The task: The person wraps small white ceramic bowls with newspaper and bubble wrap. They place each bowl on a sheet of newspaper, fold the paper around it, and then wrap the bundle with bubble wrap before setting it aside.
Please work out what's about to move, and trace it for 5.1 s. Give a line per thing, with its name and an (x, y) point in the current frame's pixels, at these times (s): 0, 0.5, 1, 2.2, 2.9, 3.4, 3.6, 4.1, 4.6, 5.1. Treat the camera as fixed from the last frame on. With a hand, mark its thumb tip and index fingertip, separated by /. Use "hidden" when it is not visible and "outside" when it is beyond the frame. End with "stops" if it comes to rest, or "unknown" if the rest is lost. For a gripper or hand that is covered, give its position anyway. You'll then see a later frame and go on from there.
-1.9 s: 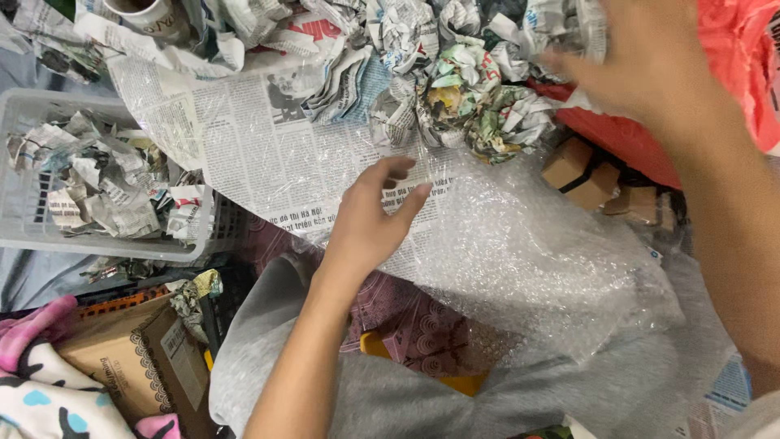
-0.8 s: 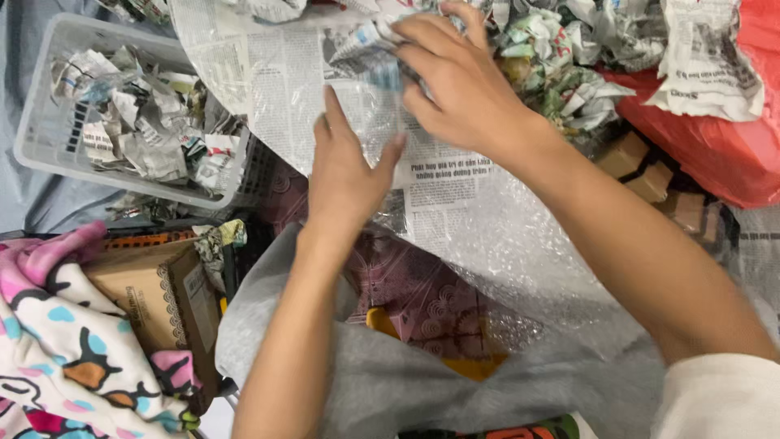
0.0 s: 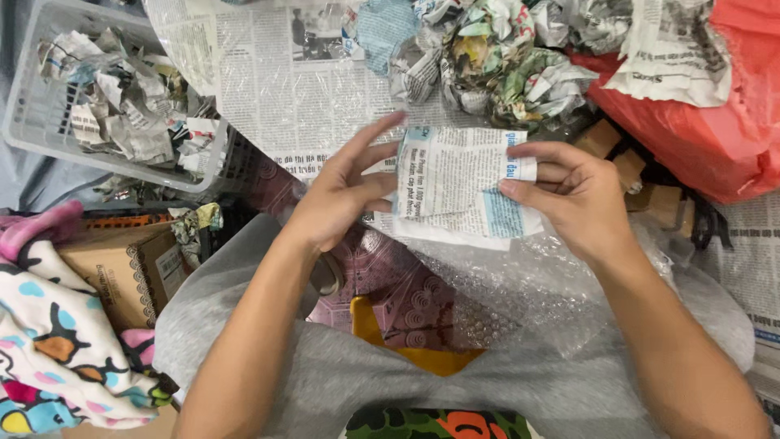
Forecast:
newspaper sheet with blue panel: (463, 183) (454, 187) (451, 157) (419, 201) (426, 203) (426, 201) (424, 194) (413, 188) (407, 167) (416, 185)
small white ceramic bowl: hidden hidden hidden hidden hidden hidden hidden (437, 169) (412, 187) (414, 192)
left hand: (392, 188)/(394, 119) (403, 161)/(411, 162) (398, 164)/(372, 128) (348, 186)/(340, 152) (388, 222)/(410, 220) (402, 240)/(418, 198) (406, 239)/(420, 194) (410, 233)/(399, 175) (384, 229)/(335, 137) (350, 192)/(325, 107)
right hand: (509, 188)/(508, 153) (512, 195)/(514, 151) (497, 207)/(529, 133) (480, 191)/(477, 175) (420, 120)/(419, 96) unknown

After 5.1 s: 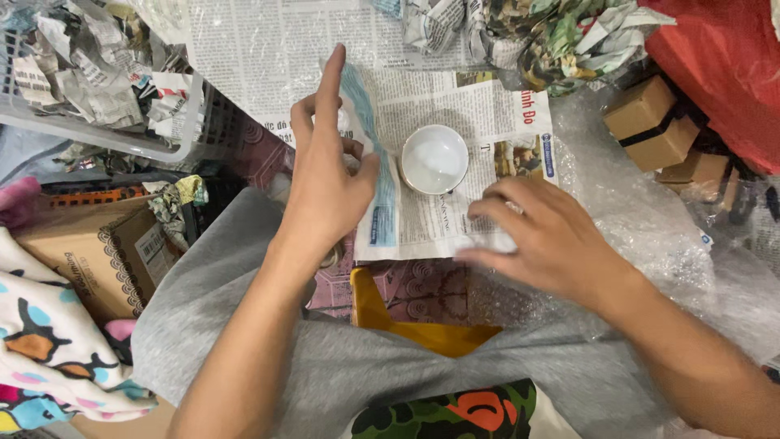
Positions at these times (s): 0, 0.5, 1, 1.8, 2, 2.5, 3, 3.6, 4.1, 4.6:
newspaper sheet with blue panel: (445, 152) (469, 136) (462, 124) (460, 122) (463, 123) (478, 128) stops
left hand: (361, 159)/(331, 51) (401, 155)/(353, 69) (414, 228)/(467, 138) (434, 179)/(444, 146) (435, 177)/(442, 128) (423, 164)/(430, 122) (423, 156)/(415, 138) (408, 183)/(417, 140) (420, 185)/(433, 157) (411, 212)/(429, 178)
right hand: (464, 261)/(477, 216) (473, 244)/(471, 228) (471, 181)/(468, 168) (474, 177)/(490, 153) (454, 207)/(467, 198) (440, 206)/(437, 180) (447, 210)/(443, 193) (454, 219)/(439, 198) (452, 218)/(435, 198) (445, 211)/(437, 183)

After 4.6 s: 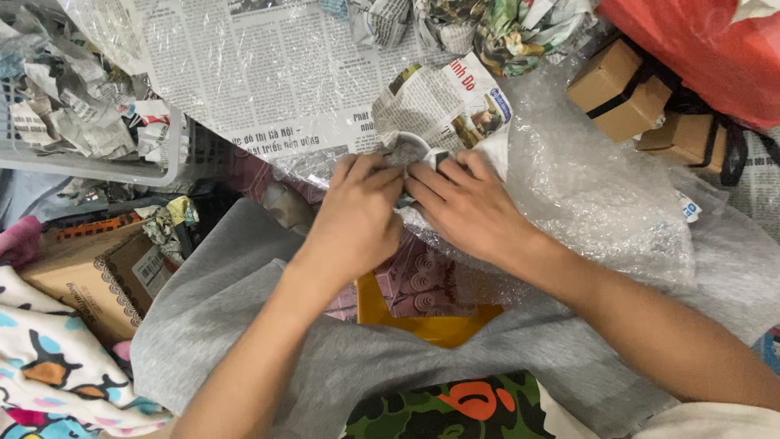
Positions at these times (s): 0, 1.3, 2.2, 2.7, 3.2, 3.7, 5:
newspaper sheet with blue panel: (441, 119) (454, 149) (436, 141) (452, 202) (448, 225) (429, 209) (444, 215)
small white ceramic bowl: (406, 156) (422, 184) (412, 185) (445, 211) (445, 226) (429, 209) (444, 215)
left hand: (386, 213)/(399, 177) (398, 199)/(403, 177) (418, 217)/(405, 173) (444, 247)/(440, 193) (476, 283)/(439, 152) (459, 251)/(441, 160) (414, 157)/(421, 191)
right hand: (423, 207)/(410, 181) (445, 222)/(422, 198) (439, 180)/(438, 158) (457, 180)/(436, 164) (459, 209)/(444, 206) (454, 229)/(442, 196) (455, 256)/(448, 189)

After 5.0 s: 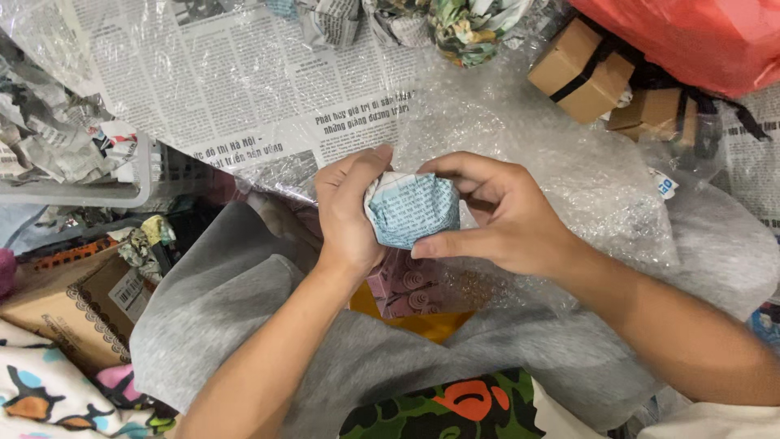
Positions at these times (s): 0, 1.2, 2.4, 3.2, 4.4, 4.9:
newspaper sheet with blue panel: (412, 210) (433, 188) (423, 182) (428, 173) (414, 202) (399, 215)
small white ceramic bowl: (412, 210) (433, 188) (423, 179) (428, 170) (413, 181) (412, 184)
torn crumpled newspaper piece: hidden hidden hidden hidden (385, 182) (415, 182)
left hand: (378, 153)/(387, 187) (438, 156)/(449, 139) (424, 181)/(425, 123) (436, 174)/(421, 114) (428, 197)/(415, 104) (406, 188)/(418, 108)
right hand: (425, 251)/(413, 183) (438, 237)/(432, 200) (490, 84)/(524, 59) (492, 94)/(515, 55) (440, 227)/(437, 204) (422, 253)/(453, 177)

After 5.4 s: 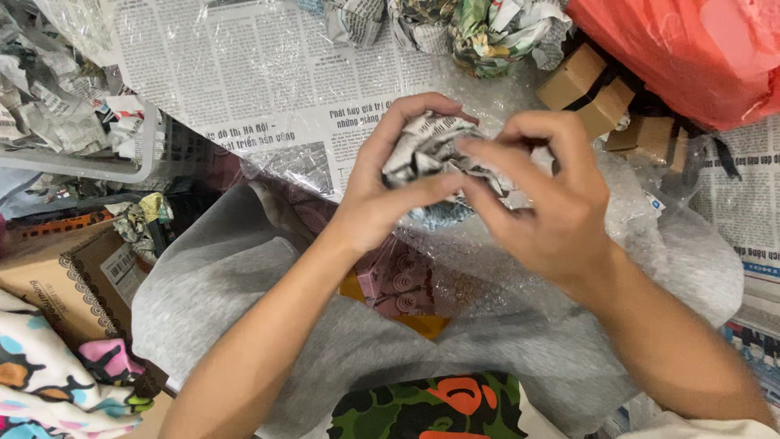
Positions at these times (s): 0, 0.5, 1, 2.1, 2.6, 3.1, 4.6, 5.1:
newspaper sheet with blue panel: (433, 210) (415, 202) (419, 201) (412, 176) hidden hidden hidden hidden
small white ceramic bowl: (433, 180) (432, 181) (430, 188) (412, 176) hidden hidden hidden hidden
folded newspaper piece with blue lettering: hidden hidden hidden hidden hidden hidden (547, 180) (498, 184)
left hand: (449, 184)/(452, 113) (402, 108)/(442, 124) (418, 112)/(449, 133) (351, 81)/(379, 151) (327, 58)/(353, 58) (410, 146)/(396, 118) (479, 225)/(490, 161) (461, 188)/(468, 146)
right hand: (467, 178)/(472, 147) (416, 234)/(415, 178) (418, 231)/(424, 195) (438, 223)/(425, 166) outside unknown

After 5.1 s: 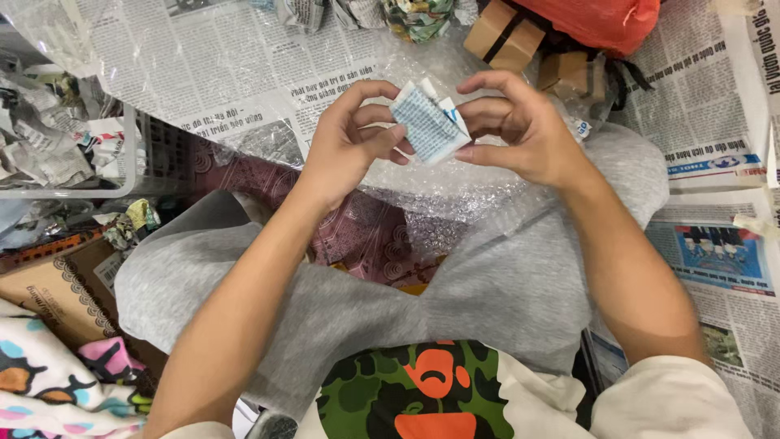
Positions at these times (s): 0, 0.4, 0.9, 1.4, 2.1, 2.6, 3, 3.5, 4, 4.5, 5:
folded newspaper piece with blue lettering: (428, 122) (416, 139) (422, 130) (425, 133) (428, 131) (429, 131) (433, 153) (423, 150) (435, 129) (424, 124) (411, 104)
left hand: (399, 134)/(398, 96) (385, 117)/(397, 113) (397, 137)/(395, 86) (395, 112)/(403, 86) (390, 124)/(393, 95) (380, 125)/(394, 98) (398, 144)/(396, 96) (422, 139)/(383, 112) (423, 141)/(408, 105) (402, 123)/(401, 135) (330, 74)/(327, 100)
right hand: (464, 157)/(460, 95) (464, 132)/(459, 113) (462, 130)/(456, 91) (468, 142)/(461, 120) (482, 125)/(473, 106) (485, 115)/(470, 117) (474, 144)/(459, 119) (465, 150)/(452, 124) (462, 147)/(452, 126) (461, 139)/(455, 128) (497, 95)/(507, 64)

